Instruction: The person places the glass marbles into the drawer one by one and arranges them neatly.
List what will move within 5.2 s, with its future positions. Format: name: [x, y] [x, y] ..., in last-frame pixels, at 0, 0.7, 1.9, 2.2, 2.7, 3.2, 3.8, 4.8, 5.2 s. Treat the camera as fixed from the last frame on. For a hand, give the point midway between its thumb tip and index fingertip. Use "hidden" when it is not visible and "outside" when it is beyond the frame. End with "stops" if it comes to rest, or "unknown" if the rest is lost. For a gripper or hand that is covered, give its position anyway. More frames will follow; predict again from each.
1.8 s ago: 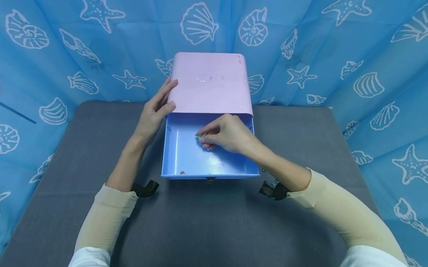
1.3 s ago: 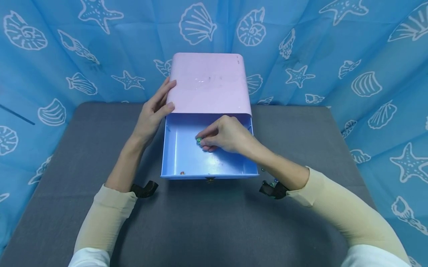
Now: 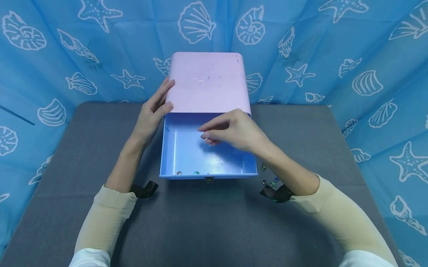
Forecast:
right hand: [207, 134] [228, 125] [268, 134] [273, 140] [280, 155] [284, 163] [282, 171] [281, 180] [280, 180]

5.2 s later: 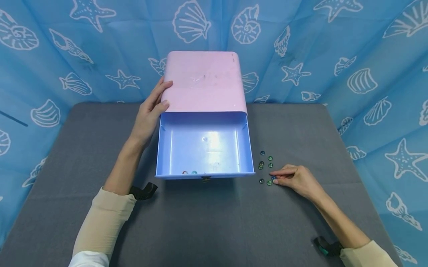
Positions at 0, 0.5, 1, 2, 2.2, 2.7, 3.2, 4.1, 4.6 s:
blue glass marble: [274, 178] [274, 175] [274, 170] [274, 155] [273, 151] [268, 142] [260, 138] [252, 127] [240, 124]
right hand: [277, 179] [277, 177] [279, 170] [279, 155] [277, 152] [272, 143] [265, 139] [257, 129] [245, 126]

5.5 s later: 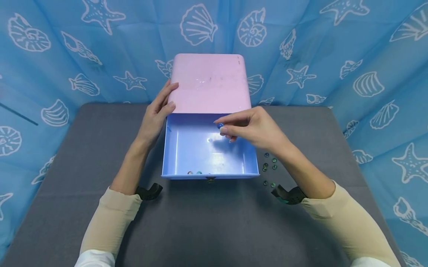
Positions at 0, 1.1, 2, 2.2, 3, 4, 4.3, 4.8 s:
blue glass marble: [220, 125] [198, 134] [200, 142] [199, 142] [194, 173] stops
right hand: [224, 128] [203, 136] [205, 143] [205, 144] [205, 139] [227, 127] [236, 126] [253, 128]

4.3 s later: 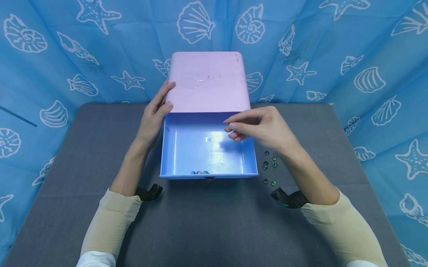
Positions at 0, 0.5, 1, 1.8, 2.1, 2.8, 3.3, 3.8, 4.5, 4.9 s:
right hand: [234, 125] [251, 127] [262, 130] [273, 137] [275, 144] [279, 153] [282, 154] [283, 156] [279, 159] [278, 159]

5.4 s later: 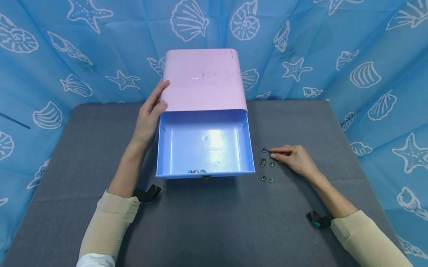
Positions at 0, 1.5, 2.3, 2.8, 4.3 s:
green glass marble: [272, 154] [275, 145] [273, 137] [269, 130] [240, 112]
right hand: [275, 153] [279, 144] [278, 137] [273, 130] [245, 114]

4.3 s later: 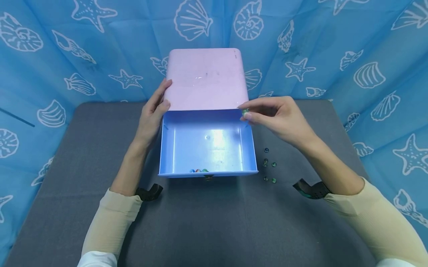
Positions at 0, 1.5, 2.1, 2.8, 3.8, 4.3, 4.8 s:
green glass marble: [244, 112] [197, 125] [196, 138] [180, 172] stops
right hand: [248, 113] [201, 129] [202, 138] [203, 140] [220, 127] [247, 128] [265, 137]

